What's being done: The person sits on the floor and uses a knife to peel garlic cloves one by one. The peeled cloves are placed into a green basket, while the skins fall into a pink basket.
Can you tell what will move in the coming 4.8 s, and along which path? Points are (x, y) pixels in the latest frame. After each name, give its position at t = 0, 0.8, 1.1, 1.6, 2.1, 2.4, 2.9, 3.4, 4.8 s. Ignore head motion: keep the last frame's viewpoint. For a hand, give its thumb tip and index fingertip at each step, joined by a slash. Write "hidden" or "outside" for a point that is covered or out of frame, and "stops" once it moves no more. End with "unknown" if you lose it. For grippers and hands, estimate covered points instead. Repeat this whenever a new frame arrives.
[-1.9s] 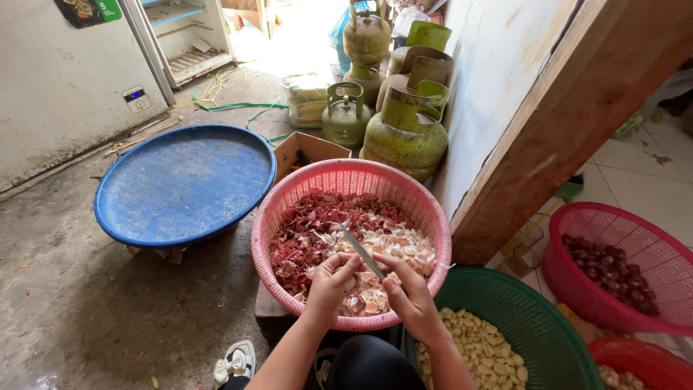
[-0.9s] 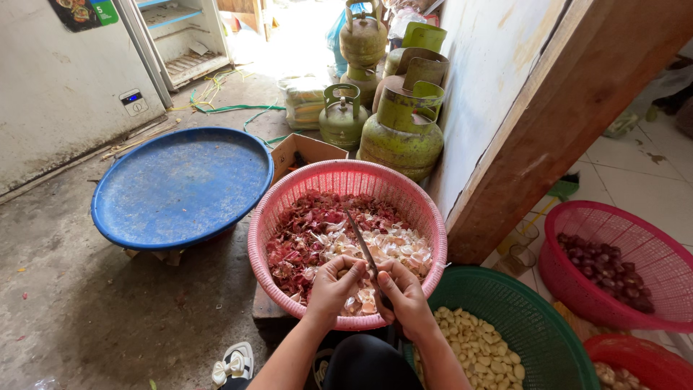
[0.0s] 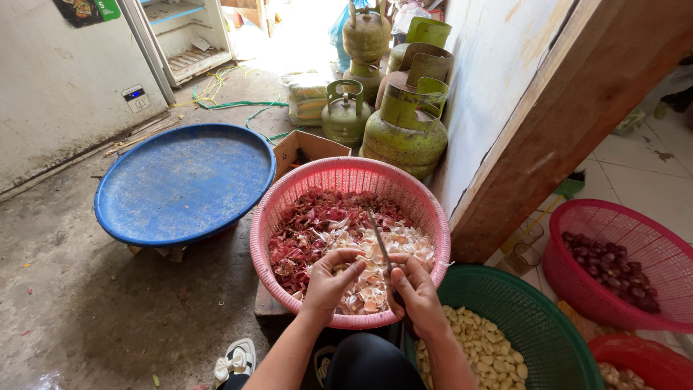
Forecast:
kitchen knife with dark handle: (386, 258) (380, 260) (382, 258) (384, 259) (400, 255) (406, 251) (413, 245) (382, 252) (405, 247)
garlic clove: (362, 259) (369, 261) (367, 258) (374, 264) (376, 266) (407, 305) hidden hidden hidden
partial garlic bulb: hidden hidden hidden hidden hidden hidden (382, 286) (361, 266) (376, 271)
left hand: (363, 264)/(362, 256) (367, 266)/(366, 260) (364, 264)/(368, 256) (372, 269)/(375, 262) (376, 273)/(377, 261) (410, 312)/(415, 293) (374, 270)/(390, 253) (353, 257)/(364, 242) (373, 267)/(378, 280)
right hand: (397, 269)/(385, 262) (394, 270)/(380, 272) (395, 268)/(383, 272) (395, 269)/(383, 273) (411, 262)/(398, 265) (425, 249)/(415, 244) (410, 271)/(417, 262) (367, 268)/(366, 260) (393, 261)/(382, 267)

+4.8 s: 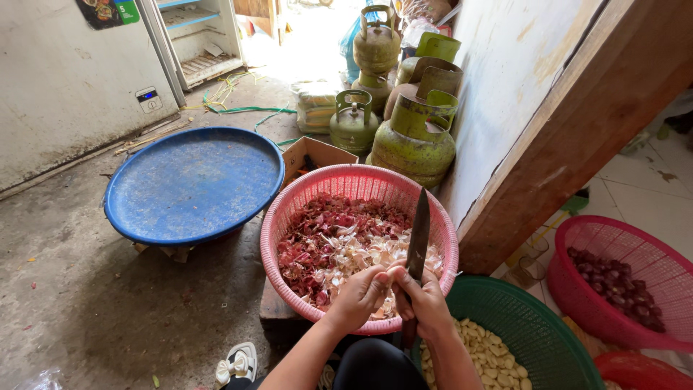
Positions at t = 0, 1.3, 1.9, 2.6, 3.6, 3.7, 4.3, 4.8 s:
kitchen knife with dark handle: (417, 255) (406, 256) (399, 261) (378, 271) (397, 269) (394, 269) (408, 276) (379, 262)
garlic clove: hidden hidden (393, 275) (368, 275) (379, 269) (388, 277) (386, 271) (381, 271)
left hand: (386, 273)/(389, 286) (374, 264)/(382, 274) (385, 276)/(383, 280) (378, 270)/(380, 271) (382, 269)/(380, 275) (389, 280)/(381, 281) (388, 281)/(389, 265) (386, 274)/(386, 265)
right hand: (404, 268)/(394, 274) (385, 281)/(391, 276) (384, 282)/(395, 273) (390, 287)/(389, 264) (411, 278)/(397, 285) (410, 281)/(397, 287) (415, 275)/(408, 255) (392, 284)/(387, 265)

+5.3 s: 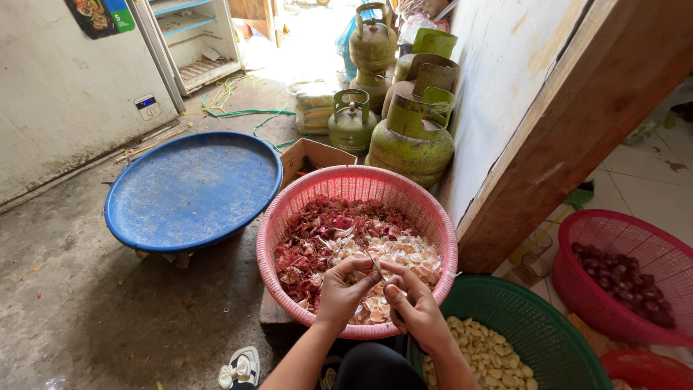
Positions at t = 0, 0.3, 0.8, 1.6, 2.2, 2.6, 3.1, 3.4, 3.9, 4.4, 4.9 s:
kitchen knife with dark handle: (379, 272) (375, 263) (393, 267) (425, 242) (418, 292) (390, 272) (390, 252) (366, 254) (366, 258) (384, 262) (389, 267)
partial garlic bulb: hidden hidden hidden hidden (371, 293) (356, 270) hidden hidden hidden hidden hidden
garlic clove: (377, 270) (376, 270) (372, 263) (438, 314) hidden hidden hidden hidden hidden hidden hidden
left hand: (379, 275)/(377, 266) (378, 274)/(375, 265) (371, 269)/(376, 258) (434, 316)/(436, 307) (362, 268)/(376, 266) (342, 257)/(357, 254) (364, 262)/(366, 253) (358, 257)/(361, 251) (362, 258)/(366, 253) (370, 266)/(372, 258) (367, 266)/(374, 260)
right hand: (391, 289)/(383, 265) (388, 287)/(379, 267) (407, 278)/(388, 275) (429, 273)/(435, 273) (394, 292)/(391, 278) (368, 270)/(370, 263) (371, 270)/(377, 249) (377, 279)/(372, 251) (375, 278)/(372, 257) (392, 270)/(383, 273) (400, 277)/(388, 280)

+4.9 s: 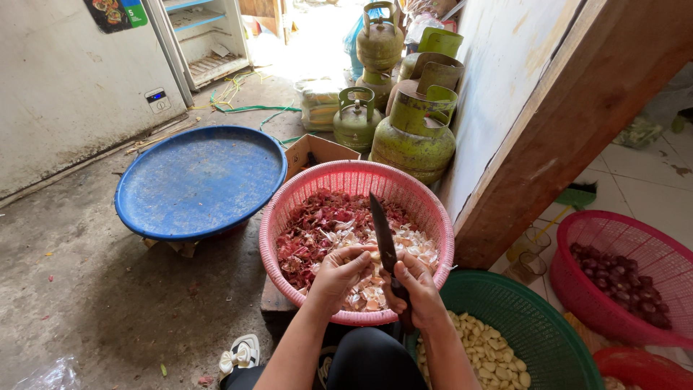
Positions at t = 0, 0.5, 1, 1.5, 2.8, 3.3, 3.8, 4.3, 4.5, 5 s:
kitchen knife with dark handle: (389, 255) (395, 254) (392, 254) (403, 250) (379, 260) (385, 259) (388, 259) (391, 259) stops
left hand: (367, 254)/(375, 249) (372, 256)/(380, 252) (382, 261)/(383, 250) (362, 247)/(368, 238) (367, 251)/(370, 247) (366, 251)/(370, 245) (370, 255)/(369, 246) (374, 258)/(372, 246) (371, 256)/(373, 243) (375, 264)/(375, 252)
right hand: (399, 264)/(388, 267) (408, 265)/(392, 266) (403, 263)/(391, 267) (406, 257)/(397, 247) (389, 276)/(378, 254) (394, 269)/(381, 255) (396, 269)/(383, 255) (402, 265)/(387, 267) (405, 265)/(389, 268) (405, 267)/(390, 262)

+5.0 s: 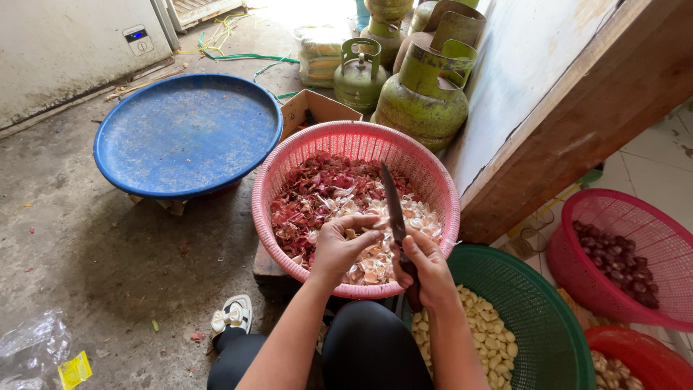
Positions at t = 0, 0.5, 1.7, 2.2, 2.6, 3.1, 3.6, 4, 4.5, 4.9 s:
kitchen knife with dark handle: (398, 229) (395, 235) (390, 231) (393, 233) (392, 233) (393, 232) (422, 230) (427, 208) (474, 219) (452, 219)
left hand: (377, 233)/(378, 221) (376, 227)/(375, 217) (379, 227)/(376, 222) (376, 225)/(377, 219) (378, 227)/(380, 222) (376, 224)/(378, 222) (378, 235)/(386, 226) (435, 280)/(442, 280) (468, 281)/(475, 293) (424, 241)/(439, 255)
right hand: (410, 238)/(393, 232) (398, 245)/(395, 216) (402, 241)/(384, 238) (401, 244)/(392, 222) (401, 243)/(387, 231) (403, 243)/(388, 230) (423, 233)/(410, 240) (421, 233)/(431, 228) (461, 233)/(463, 230) (444, 240)/(442, 234)

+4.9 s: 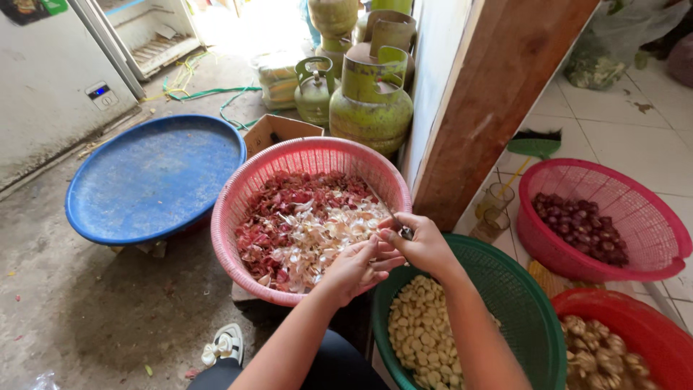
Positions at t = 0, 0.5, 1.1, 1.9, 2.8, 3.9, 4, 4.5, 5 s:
kitchen knife with dark handle: (390, 212) (326, 230) (352, 205) (338, 237) (353, 208) (310, 215) (310, 216) (308, 220) (317, 214)
partial garlic bulb: (371, 265) (311, 232) (305, 226) (316, 228) (327, 229) hidden hidden hidden hidden
garlic clove: hidden hidden hidden hidden hidden (308, 213) (309, 215) (309, 223) (321, 221)
left hand: (372, 237)/(390, 248) (291, 209)/(324, 206) (300, 221)/(310, 215) (313, 219)/(322, 222) (322, 241)/(327, 234) (312, 215)/(316, 209) (312, 216)/(317, 213) (315, 221)/(319, 218) (315, 221)/(323, 221)
right hand: (383, 233)/(383, 228) (309, 237)/(314, 234) (329, 219)/(333, 214) (317, 236)/(314, 218) (342, 221)/(336, 228) (325, 232)/(321, 205) (321, 234)/(318, 206) (316, 233)/(321, 218) (326, 222)/(327, 230)

